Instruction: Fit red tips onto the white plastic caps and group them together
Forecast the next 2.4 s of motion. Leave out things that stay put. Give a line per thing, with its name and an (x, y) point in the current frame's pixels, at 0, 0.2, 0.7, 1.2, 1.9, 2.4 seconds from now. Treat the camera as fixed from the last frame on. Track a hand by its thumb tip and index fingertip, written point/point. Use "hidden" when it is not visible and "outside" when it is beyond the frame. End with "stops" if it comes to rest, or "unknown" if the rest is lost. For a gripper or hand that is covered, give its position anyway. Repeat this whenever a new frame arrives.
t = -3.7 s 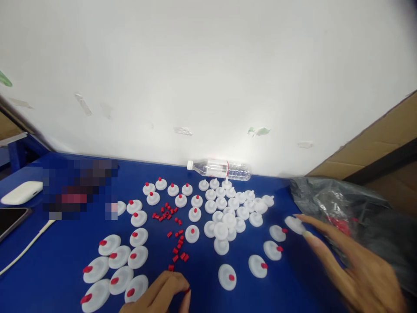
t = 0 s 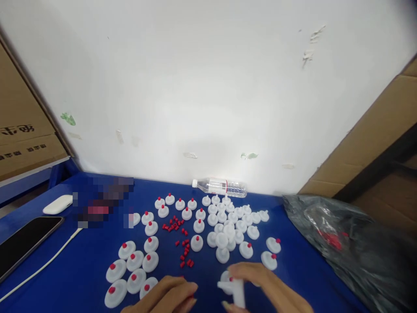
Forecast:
white plastic cap: hidden hidden hidden outside (304, 261) (291, 262)
small red tip: hidden hidden hidden outside (295, 242) hidden

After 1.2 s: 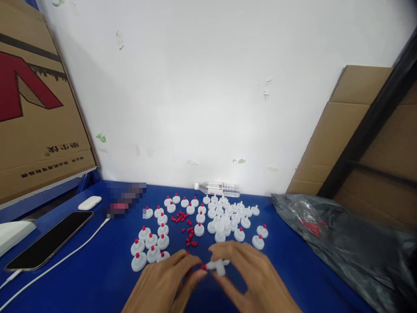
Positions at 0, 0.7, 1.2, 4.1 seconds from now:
white plastic cap: (219, 266) (281, 236) (272, 238) (272, 238)
small red tip: (204, 267) (281, 231) hidden (272, 233)
left hand: (192, 270)/(195, 263) (174, 258)/(185, 247) (184, 250)/(192, 250) (178, 263)/(188, 245)
right hand: (220, 271)/(215, 261) (280, 232)/(277, 233) (271, 219)/(264, 214) (233, 256)/(226, 240)

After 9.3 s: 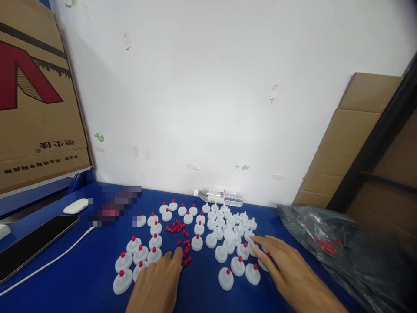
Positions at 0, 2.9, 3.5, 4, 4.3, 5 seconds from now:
white plastic cap: hidden (226, 274) (253, 234) stops
white plastic cap: hidden hidden hidden hidden (258, 219) (218, 267)
small red tip: hidden (215, 262) (242, 240) (255, 230) stops
left hand: (167, 266)/(179, 256) (190, 278)/(201, 263) (180, 270)/(191, 266) (181, 270)/(190, 275) (192, 262)/(201, 257) (200, 263)/(207, 264)
right hand: (256, 251)/(250, 239) (229, 272)/(222, 271) (255, 238)/(247, 232) (253, 217)/(257, 231) (252, 219)/(252, 217) (222, 277)/(214, 263)

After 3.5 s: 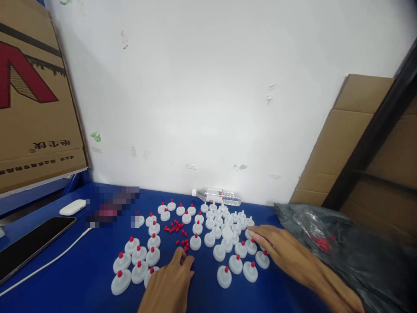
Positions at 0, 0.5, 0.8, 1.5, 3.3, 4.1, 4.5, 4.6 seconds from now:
white plastic cap: hidden hidden (256, 218) (218, 265) (235, 235) (258, 225) (255, 226) (253, 225)
small red tip: (240, 239) (252, 228) stops
small red tip: hidden hidden hidden (202, 261) (235, 228) (257, 218) hidden hidden
left hand: (179, 269)/(190, 265) (180, 270)/(188, 274) (190, 261)/(199, 256) (198, 262)/(205, 263) (187, 276)/(187, 251) (180, 269)/(187, 257) (182, 272)/(190, 272) (183, 273)/(191, 272)
right hand: (253, 236)/(245, 231) (251, 216)/(254, 230) (250, 218)/(250, 216) (220, 275)/(212, 262) (243, 243)/(239, 232) (259, 219)/(255, 224) (256, 220)/(252, 227) (255, 220)/(251, 226)

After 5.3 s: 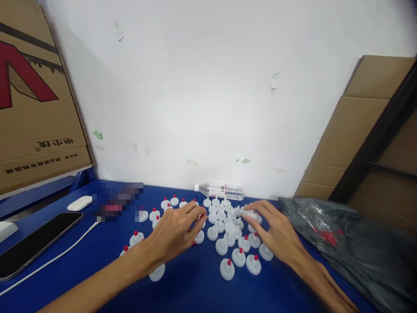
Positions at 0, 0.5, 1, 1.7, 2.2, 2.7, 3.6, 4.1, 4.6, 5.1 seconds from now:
white plastic cap: (251, 216) (221, 234) (219, 243) (248, 208) (244, 216) hidden hidden hidden hidden hidden
white plastic cap: hidden hidden hidden hidden hidden hidden (233, 221) (231, 228) (226, 242) (223, 251)
small red tip: (201, 216) (203, 228) (206, 242) (245, 198) hidden hidden hidden hidden hidden hidden
left hand: (202, 216)/(205, 218) (199, 233)/(209, 232) (194, 240)/(208, 242) (196, 231)/(200, 235) (193, 228)/(194, 234) (186, 236)/(198, 238) (209, 273)/(209, 271) (202, 246)/(212, 244) (203, 245)/(214, 243) (211, 249)/(212, 250)
right hand: (247, 216)/(242, 211) (222, 245)/(215, 223) (223, 253)/(213, 244) (246, 212)/(239, 206) (247, 214)/(240, 215) (237, 225)/(229, 225) (233, 227)/(230, 213) (229, 236)/(227, 224) (221, 251)/(221, 235) (217, 261)/(218, 244)

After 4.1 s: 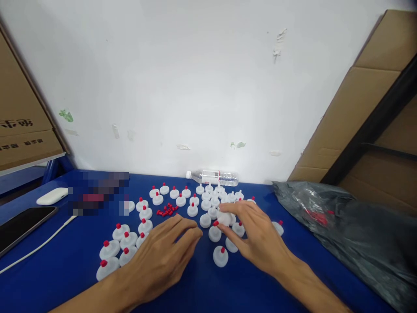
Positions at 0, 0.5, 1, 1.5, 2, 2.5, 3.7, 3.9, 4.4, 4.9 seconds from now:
white plastic cap: (224, 217) (218, 232) (215, 243) (216, 241) (216, 233) (211, 235) (198, 244) stops
white plastic cap: hidden hidden hidden hidden hidden hidden (213, 226) (214, 224) (211, 234) (212, 238)
left hand: (192, 238)/(203, 235) (192, 237)/(204, 235) (201, 241)/(203, 240) (198, 239)/(200, 237) (197, 238)/(198, 235) (192, 229)/(196, 226) (183, 232)/(202, 230) (186, 235)/(202, 234) (191, 244)/(207, 243) (190, 236)/(199, 234)
right hand: (222, 225)/(220, 213) (213, 242)/(213, 225) (207, 254)/(210, 236) (209, 249)/(211, 234) (215, 236)/(212, 225) (212, 234)/(208, 231) (218, 227)/(214, 226) (218, 230)/(214, 227) (213, 244)/(207, 238) (212, 242)/(202, 226)

